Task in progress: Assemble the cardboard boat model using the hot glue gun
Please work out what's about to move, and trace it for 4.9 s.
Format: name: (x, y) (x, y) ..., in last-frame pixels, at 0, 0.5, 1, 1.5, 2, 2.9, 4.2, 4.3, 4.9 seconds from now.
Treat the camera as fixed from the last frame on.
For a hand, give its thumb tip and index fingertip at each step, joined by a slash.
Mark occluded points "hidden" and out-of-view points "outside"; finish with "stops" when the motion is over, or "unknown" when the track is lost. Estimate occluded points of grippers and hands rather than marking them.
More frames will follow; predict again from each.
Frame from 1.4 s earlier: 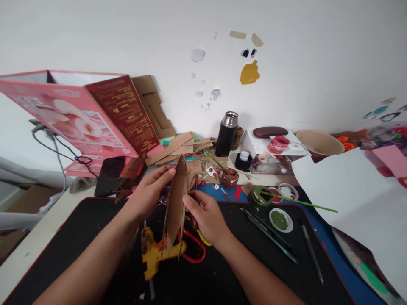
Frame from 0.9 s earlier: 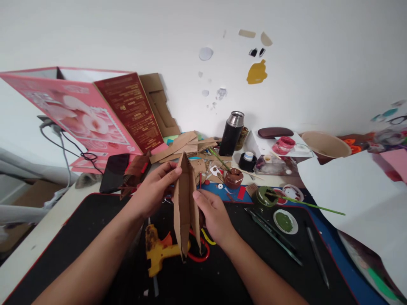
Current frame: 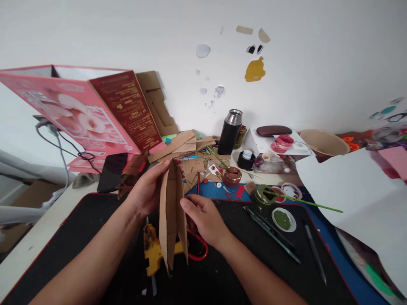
brown cardboard boat hull: (172, 212) (167, 212) (165, 212) (164, 215) (169, 214) (163, 209) (168, 214) (168, 214) (141, 191)
left hand: (173, 160)/(178, 162) (172, 159)/(176, 163) (171, 159)/(175, 163) (170, 160)/(172, 163) (184, 170)/(188, 160) (180, 177)/(185, 168) (188, 191)/(190, 188) (187, 190)/(190, 188) (157, 166)/(164, 165)
right hand: (179, 197)/(184, 213) (174, 204)/(174, 214) (173, 205)/(171, 215) (170, 207)/(173, 217) (173, 202)/(177, 211) (193, 185)/(191, 196) (195, 185)/(196, 190) (195, 185)/(196, 190) (150, 276)/(156, 234)

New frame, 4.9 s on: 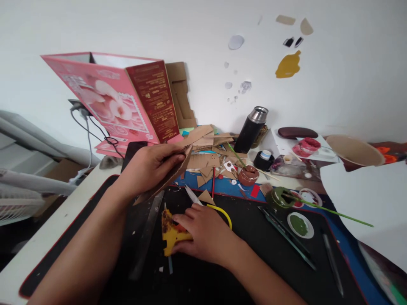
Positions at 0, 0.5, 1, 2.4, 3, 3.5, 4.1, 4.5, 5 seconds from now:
brown cardboard boat hull: (167, 178) (162, 179) (167, 157) (145, 163) (174, 179) (175, 181) (177, 184) (180, 195) (175, 201)
yellow hot glue gun: (171, 235) (169, 230) (231, 172) (232, 177) stops
left hand: (183, 155)/(187, 156) (178, 154)/(183, 154) (178, 152)/(183, 152) (182, 160)/(189, 152) (194, 168)/(193, 161) (188, 165)/(192, 160) (189, 171)/(198, 162) (190, 173)/(201, 159) (194, 172)/(197, 161)
right hand: (167, 256)/(173, 220) (176, 240)/(177, 223) (227, 173)/(225, 187) (222, 180)/(223, 211) (223, 179)/(223, 208) (220, 181)/(216, 199) (219, 180)/(218, 199) (218, 179)/(217, 196) (218, 180)/(210, 190)

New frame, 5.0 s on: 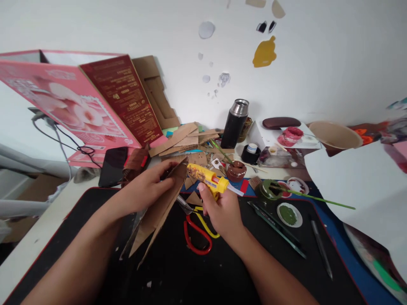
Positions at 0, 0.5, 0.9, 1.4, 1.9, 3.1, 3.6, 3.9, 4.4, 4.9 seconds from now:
brown cardboard boat hull: (158, 210) (157, 214) (156, 217) (155, 218) (154, 218) stops
left hand: (176, 176)/(181, 163) (173, 179)/(180, 170) (174, 180)/(178, 174) stops

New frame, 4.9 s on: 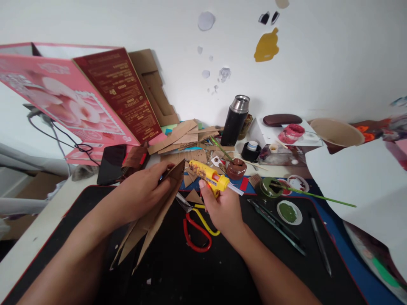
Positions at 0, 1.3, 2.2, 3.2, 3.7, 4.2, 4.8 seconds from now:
brown cardboard boat hull: (151, 214) (151, 212) (126, 167) (151, 208) (158, 212) (160, 216) (159, 220)
yellow hot glue gun: (209, 177) (211, 176) (168, 221) (171, 238) stops
left hand: (174, 176)/(176, 172) (173, 175)/(177, 169) (129, 139)/(135, 134) (184, 175)/(191, 170) (193, 186)/(199, 185) unknown
right hand: (200, 182)/(198, 193) (201, 179)/(196, 185) (172, 229)/(176, 221) (187, 190)/(187, 194) (210, 172)/(208, 176) (210, 171)/(206, 175) (210, 171)/(209, 178)

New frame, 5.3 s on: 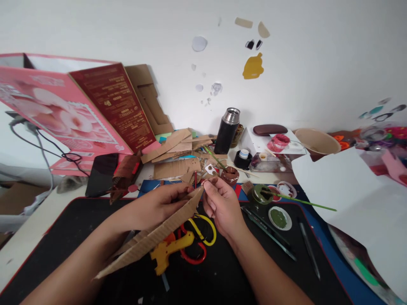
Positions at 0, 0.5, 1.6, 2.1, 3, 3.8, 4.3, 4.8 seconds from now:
brown cardboard boat hull: (154, 233) (153, 233) (146, 251) (148, 247) (146, 247) (146, 246) (147, 243) (147, 237)
left hand: (195, 204)/(202, 204) (193, 199)/(200, 191) (198, 208)/(200, 205) (199, 201)/(200, 205) (197, 200)/(197, 204) (195, 196)/(195, 203) (194, 196)/(194, 200) (190, 190)/(185, 198)
right hand: (204, 180)/(206, 189) (204, 180)/(206, 188) (198, 184)/(201, 193) (197, 185)/(199, 193) (196, 186)/(196, 190) (197, 184)/(195, 189) (196, 185)/(195, 191) (199, 182)/(199, 191)

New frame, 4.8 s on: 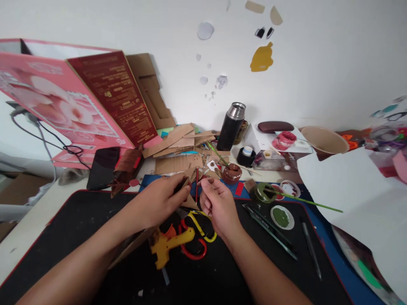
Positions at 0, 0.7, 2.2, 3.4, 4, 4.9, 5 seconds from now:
brown cardboard boat hull: (148, 232) (148, 233) (149, 241) (151, 240) (151, 238) (150, 232) (148, 230)
left hand: (191, 186)/(186, 194) (192, 188)/(189, 195) (199, 197)/(199, 200) (199, 196)/(199, 200) (200, 195)/(199, 200) (195, 190)/(191, 199) (193, 187)/(188, 197)
right hand: (201, 179)/(201, 187) (205, 177)/(203, 196) (197, 182)/(200, 189) (198, 181)/(201, 190) (198, 180)/(201, 190) (206, 174)/(207, 186) (205, 176)/(205, 187)

